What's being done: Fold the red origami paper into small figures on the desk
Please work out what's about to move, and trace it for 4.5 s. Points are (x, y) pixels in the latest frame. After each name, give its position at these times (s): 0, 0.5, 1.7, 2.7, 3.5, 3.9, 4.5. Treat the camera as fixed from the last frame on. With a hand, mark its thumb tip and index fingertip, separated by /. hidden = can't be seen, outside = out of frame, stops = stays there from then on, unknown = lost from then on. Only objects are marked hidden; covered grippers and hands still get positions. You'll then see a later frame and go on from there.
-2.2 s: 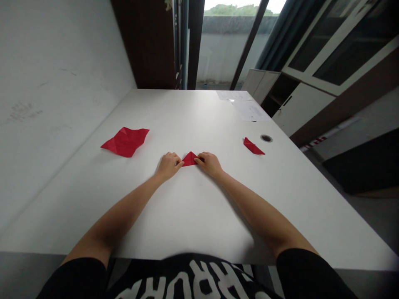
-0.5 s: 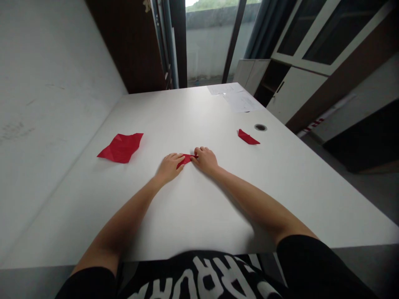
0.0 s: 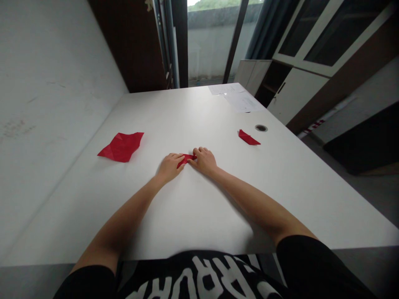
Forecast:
left hand: (185, 164)/(187, 158) (185, 164)/(187, 158) (181, 160)/(184, 156) (186, 164)/(186, 146) (191, 162)/(187, 150) stops
right hand: (190, 159)/(194, 155) (188, 161)/(192, 157) (188, 158)/(187, 158) (189, 157)/(186, 152) (189, 158)/(186, 155) (191, 157)/(187, 154) (193, 157)/(190, 155)

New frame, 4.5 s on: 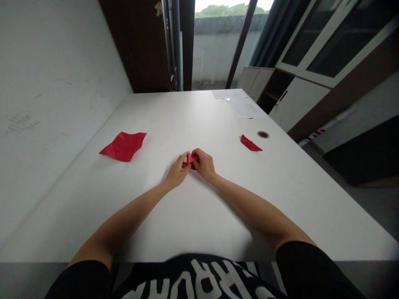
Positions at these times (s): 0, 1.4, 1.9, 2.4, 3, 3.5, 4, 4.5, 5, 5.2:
folded red origami paper: (191, 160) (183, 160) (187, 160) (183, 160) (183, 161) stops
left hand: (190, 165)/(190, 152) (184, 164)/(183, 149) (183, 158)/(185, 150) (180, 155)/(180, 150) (178, 155)/(181, 153) (176, 153)/(181, 154) (175, 153)/(184, 155) (176, 152)/(183, 154) (179, 153)/(183, 156) (179, 153)/(179, 161)
right hand: (194, 160)/(192, 157) (190, 160)/(187, 158) (194, 159)/(190, 157) (193, 160)/(188, 156) (186, 162)/(184, 151) (185, 167)/(180, 156) (183, 170)/(183, 149) (186, 164)/(184, 149) (188, 159)/(193, 165) (186, 161)/(193, 167)

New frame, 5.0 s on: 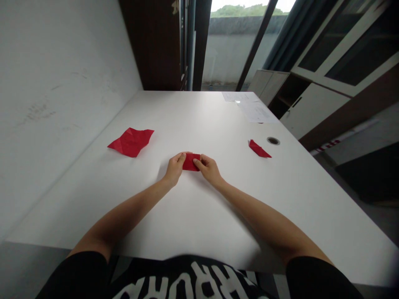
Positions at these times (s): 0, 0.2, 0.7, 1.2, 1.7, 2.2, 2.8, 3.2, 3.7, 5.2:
folded red origami paper: (191, 162) (190, 164) (188, 166) (185, 165) (186, 169) (187, 170) (187, 170) (187, 170) (186, 172) (185, 167)
left hand: (186, 153)/(190, 156) (186, 153)/(185, 161) (187, 154)/(184, 163) (183, 153)/(181, 162) (182, 162)/(185, 158) (183, 171)/(184, 171) (181, 168)/(184, 164) (181, 168)/(185, 165) (182, 169)/(181, 168) (181, 163)/(184, 161)
right hand: (194, 159)/(200, 166) (193, 161)/(199, 167) (195, 159)/(197, 170) (195, 168)/(191, 161) (192, 171)/(187, 171) (192, 169)/(189, 171) (192, 166)/(191, 164) (191, 167)/(193, 165) (190, 169)/(191, 167) (191, 164)/(190, 168)

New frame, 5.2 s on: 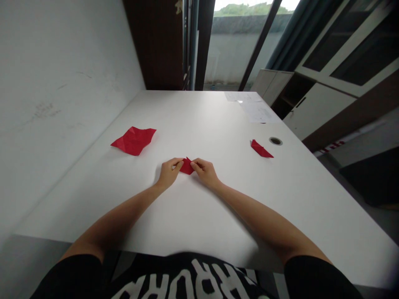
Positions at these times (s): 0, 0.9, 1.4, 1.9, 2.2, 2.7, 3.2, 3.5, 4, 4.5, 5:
folded red origami paper: (186, 166) (190, 163) (195, 162) (188, 166) (190, 166) (190, 166) (189, 167) (189, 165) (188, 165) (186, 171) (184, 168)
left hand: (183, 162)/(186, 160) (180, 159)/(182, 163) (185, 164)/(186, 164) (185, 169)/(187, 168) (186, 171)/(186, 171) (187, 168)/(183, 170) (186, 169)/(186, 167) (186, 167)/(187, 167) (187, 165)/(188, 166) (185, 162)/(185, 169) (182, 159)/(181, 169)
right hand: (192, 163)/(191, 167) (192, 163)/(192, 161) (192, 164)/(191, 163) (192, 168)/(191, 168) (194, 170)/(191, 170) (194, 166)/(195, 166) (192, 168)/(194, 169) (193, 166)/(195, 167) (192, 164)/(195, 165) (190, 165)/(199, 173) (192, 165)/(194, 173)

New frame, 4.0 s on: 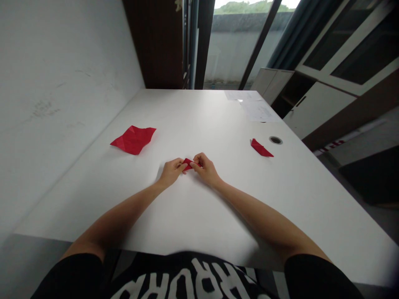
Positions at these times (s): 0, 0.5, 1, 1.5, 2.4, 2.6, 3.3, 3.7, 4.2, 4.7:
right hand: (192, 163)/(195, 164) (190, 165)/(199, 172) (192, 165)/(194, 173) (189, 169)/(190, 172) (192, 166)/(189, 162) (194, 165)/(194, 163) (192, 163)/(193, 169) stops

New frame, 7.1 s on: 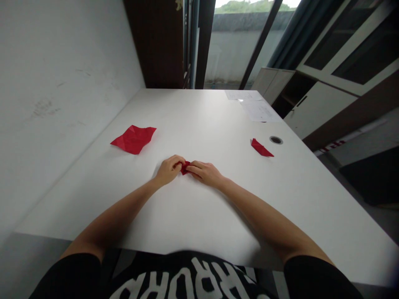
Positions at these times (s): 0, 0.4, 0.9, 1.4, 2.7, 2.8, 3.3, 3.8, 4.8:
folded red origami paper: (185, 168) (185, 168) (187, 170) (187, 167) (189, 161) stops
left hand: (179, 165)/(186, 165) (180, 172)/(186, 168) (183, 172)/(182, 173) (181, 168)/(177, 170) (185, 162)/(176, 162) (185, 161)/(176, 161) (185, 161)/(180, 154) (185, 161)/(182, 154) (183, 159)/(180, 157)
right hand: (191, 173)/(185, 169) (192, 176)/(189, 175) (192, 177)/(192, 176) (195, 169)/(197, 171) (195, 160)/(200, 162) (195, 159)/(200, 162) (193, 160)/(195, 164) (193, 160)/(193, 164) (197, 159)/(196, 159)

